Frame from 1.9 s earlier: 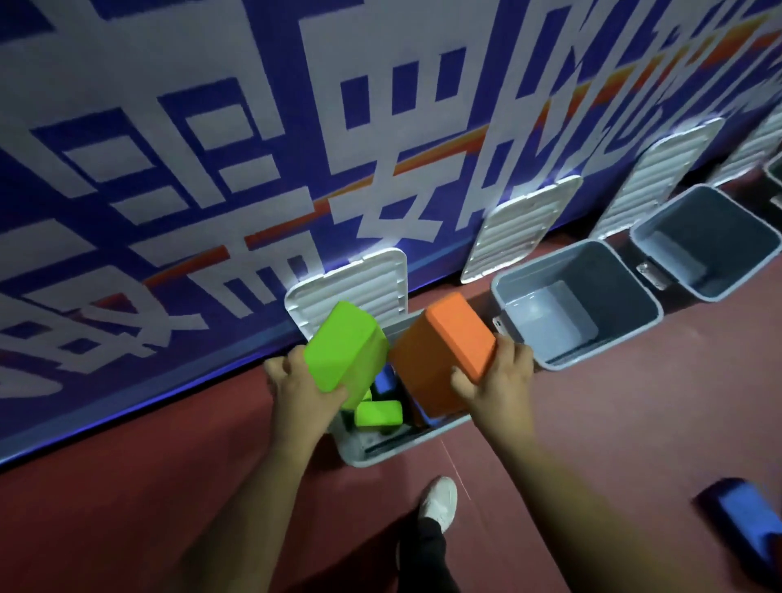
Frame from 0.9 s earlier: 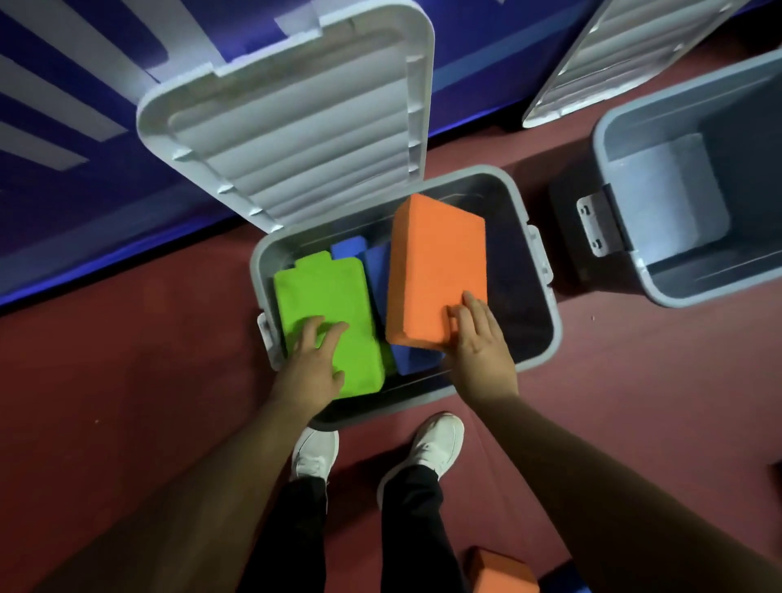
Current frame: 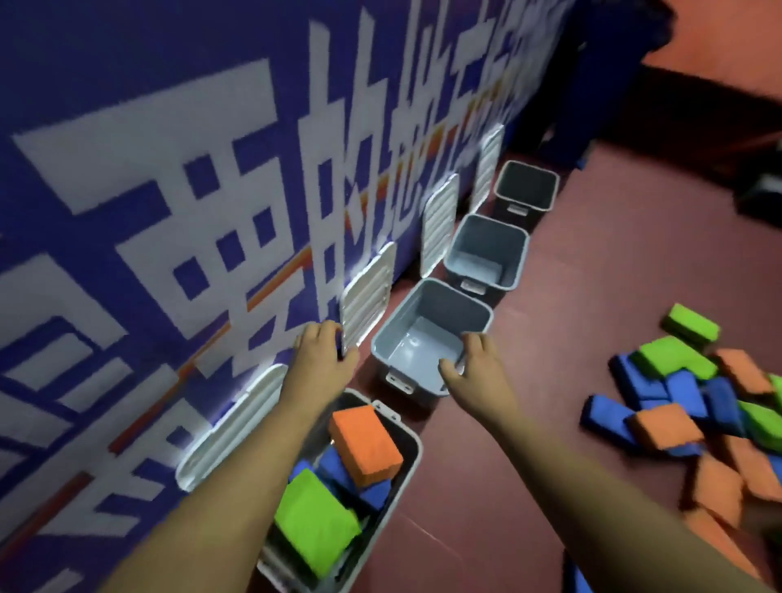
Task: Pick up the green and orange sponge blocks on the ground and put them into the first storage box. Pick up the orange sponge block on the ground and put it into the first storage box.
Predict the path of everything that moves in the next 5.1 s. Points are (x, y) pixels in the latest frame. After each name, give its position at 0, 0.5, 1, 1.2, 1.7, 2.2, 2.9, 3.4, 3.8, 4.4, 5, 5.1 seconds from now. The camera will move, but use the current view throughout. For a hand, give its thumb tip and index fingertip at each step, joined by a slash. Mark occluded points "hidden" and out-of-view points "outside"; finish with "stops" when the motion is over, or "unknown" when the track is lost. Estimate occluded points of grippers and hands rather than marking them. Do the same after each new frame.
orange sponge block: (721, 542) (721, 542) (721, 542) (721, 542) (721, 542) (721, 542) (695, 515) (683, 479) (705, 451) outside outside outside
orange sponge block: (717, 489) (717, 489) (717, 489) (717, 489) (717, 489) (717, 489) (717, 489) (720, 488) (772, 476) outside outside outside
left hand: (351, 350)/(338, 336) outside outside outside outside (724, 517)/(713, 514) (700, 503)/(666, 488) (687, 480)/(664, 461) (714, 457)/(685, 436) outside outside outside
right hand: (443, 359)/(460, 337) outside outside outside outside (777, 555)/outside (722, 528)/(725, 540) (715, 502)/(737, 522) (776, 482)/outside outside outside outside

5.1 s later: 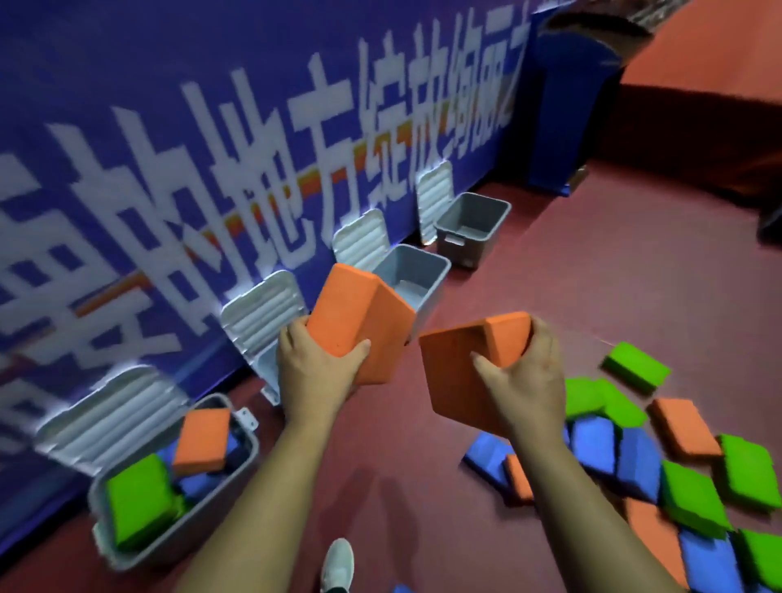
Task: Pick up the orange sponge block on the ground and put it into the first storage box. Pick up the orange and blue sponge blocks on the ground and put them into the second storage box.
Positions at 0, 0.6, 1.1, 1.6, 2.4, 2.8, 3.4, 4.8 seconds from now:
orange sponge block: (360, 323) (20, 420) outside (12, 443) (88, 457) (118, 455) (92, 440) hidden
orange sponge block: (474, 370) (149, 384) (70, 363) (79, 399) (142, 466) (142, 466) (142, 466) hidden
left hand: (367, 340)/(311, 320) (33, 429)/outside outside (15, 439)/outside (71, 476)/(59, 494) (85, 477)/(90, 490) (52, 449)/(43, 457) (105, 425)/(122, 416)
right hand: (475, 356)/(528, 322) (141, 370)/(170, 327) (61, 351)/(82, 318) (98, 403)/(86, 382) (109, 420)/(132, 424) (135, 425)/(145, 424) (111, 404)/(130, 398) (110, 501)/(158, 511)

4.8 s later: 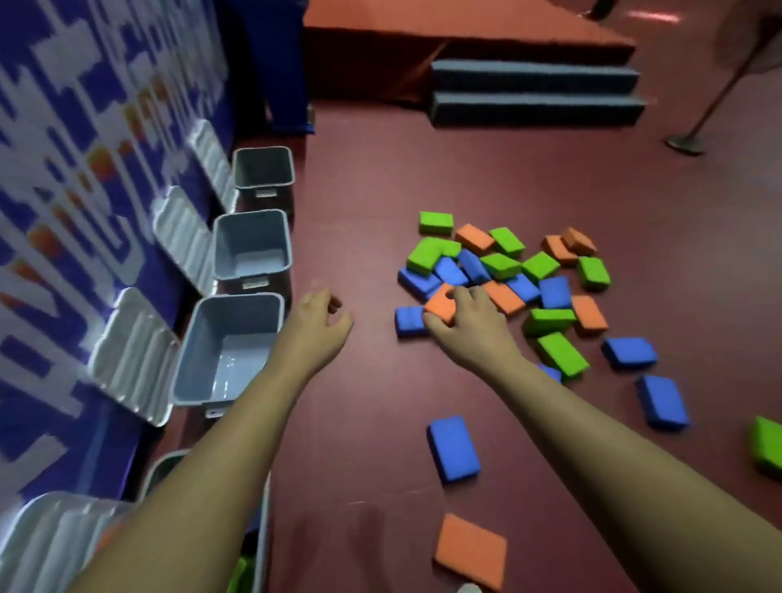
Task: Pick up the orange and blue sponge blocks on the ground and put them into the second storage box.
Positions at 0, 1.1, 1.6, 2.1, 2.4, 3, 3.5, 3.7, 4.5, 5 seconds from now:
orange sponge block: (472, 550) (475, 551) (463, 513) (435, 413) (409, 436) (409, 390) (395, 258) (368, 228) (238, 260) (213, 328)
blue sponge block: (453, 449) (453, 449) (453, 449) (453, 449) (451, 446) (458, 385) (458, 251) (438, 210) (292, 199) (220, 261)
left hand: (346, 314)/(340, 311) (469, 513)/(458, 512) (461, 483)/(439, 484) (443, 416)/(433, 417) (423, 427)/(407, 424) (423, 378)/(403, 374) (408, 237)/(379, 233) (380, 205)/(348, 202) (249, 207)/(223, 218) (186, 273)/(177, 298)
right hand: (427, 315)/(449, 303) (506, 524)/(518, 530) (490, 496)/(503, 490) (477, 425)/(470, 436) (454, 460)/(473, 460) (461, 396)/(484, 393) (469, 259)/(495, 252) (450, 210)/(479, 202) (292, 172)/(297, 157) (211, 237)/(214, 226)

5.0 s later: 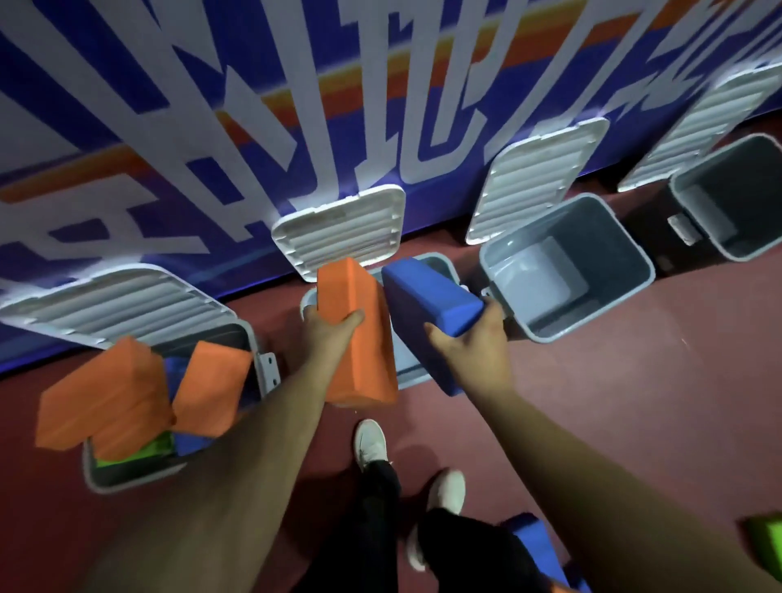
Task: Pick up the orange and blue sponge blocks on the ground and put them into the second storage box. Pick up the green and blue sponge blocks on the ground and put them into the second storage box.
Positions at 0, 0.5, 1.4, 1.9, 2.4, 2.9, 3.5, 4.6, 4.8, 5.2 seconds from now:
orange sponge block: (356, 331) (370, 326) (338, 321) (342, 332) stops
blue sponge block: (430, 320) (396, 318) (364, 322) stops
green sponge block: (698, 584) (698, 584) (698, 584) (698, 584) (698, 584) (698, 584) (698, 584) (699, 577) (702, 579) outside
left hand: (363, 303)/(330, 303) (371, 310)/(354, 310) (328, 308)/(321, 304) (330, 141)/(318, 122) outside unknown
right hand: (429, 325)/(468, 305) (396, 308)/(401, 308) (372, 304)/(380, 293) (426, 140)/(456, 134) outside unknown

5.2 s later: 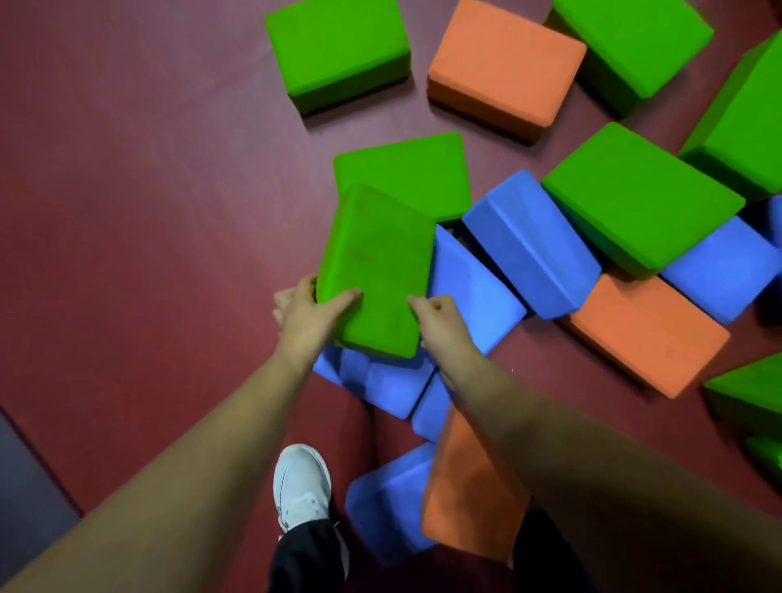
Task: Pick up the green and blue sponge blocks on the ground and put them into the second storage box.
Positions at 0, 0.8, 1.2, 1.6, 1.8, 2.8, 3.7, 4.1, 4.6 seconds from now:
green sponge block: (376, 270) (463, 231) (559, 68) hidden hidden hidden hidden outside outside
blue sponge block: (532, 243) (546, 246) outside hidden hidden hidden hidden outside outside
left hand: (361, 287)/(330, 282) (472, 281)/(423, 272) (618, 82)/(454, 114) unknown
right hand: (403, 294)/(413, 314) (561, 264)/(554, 270) outside unknown

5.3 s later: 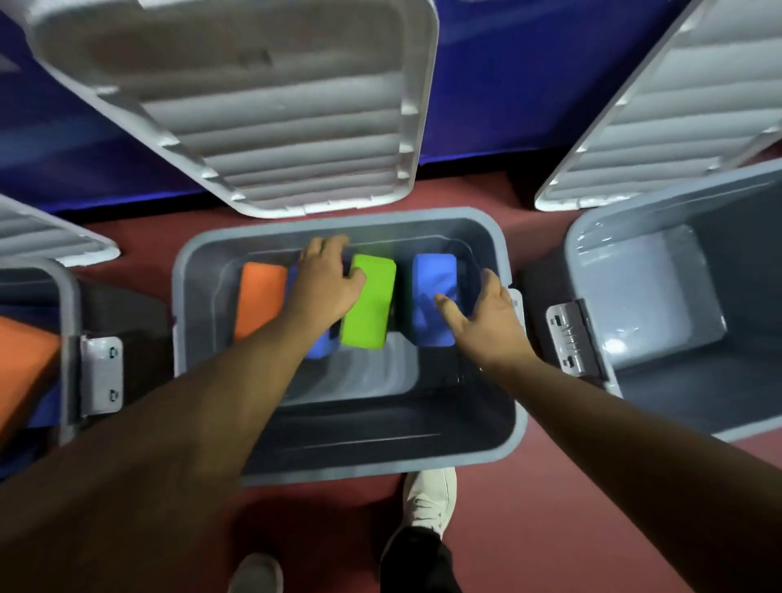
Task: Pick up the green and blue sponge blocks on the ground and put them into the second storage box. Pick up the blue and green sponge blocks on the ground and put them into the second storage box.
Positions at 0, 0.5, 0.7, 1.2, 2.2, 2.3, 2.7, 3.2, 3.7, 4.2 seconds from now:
green sponge block: (368, 301) (349, 335) (349, 335) (349, 335) hidden hidden hidden hidden hidden hidden
blue sponge block: (434, 298) (443, 315) (443, 315) (443, 315) hidden hidden hidden hidden hidden hidden

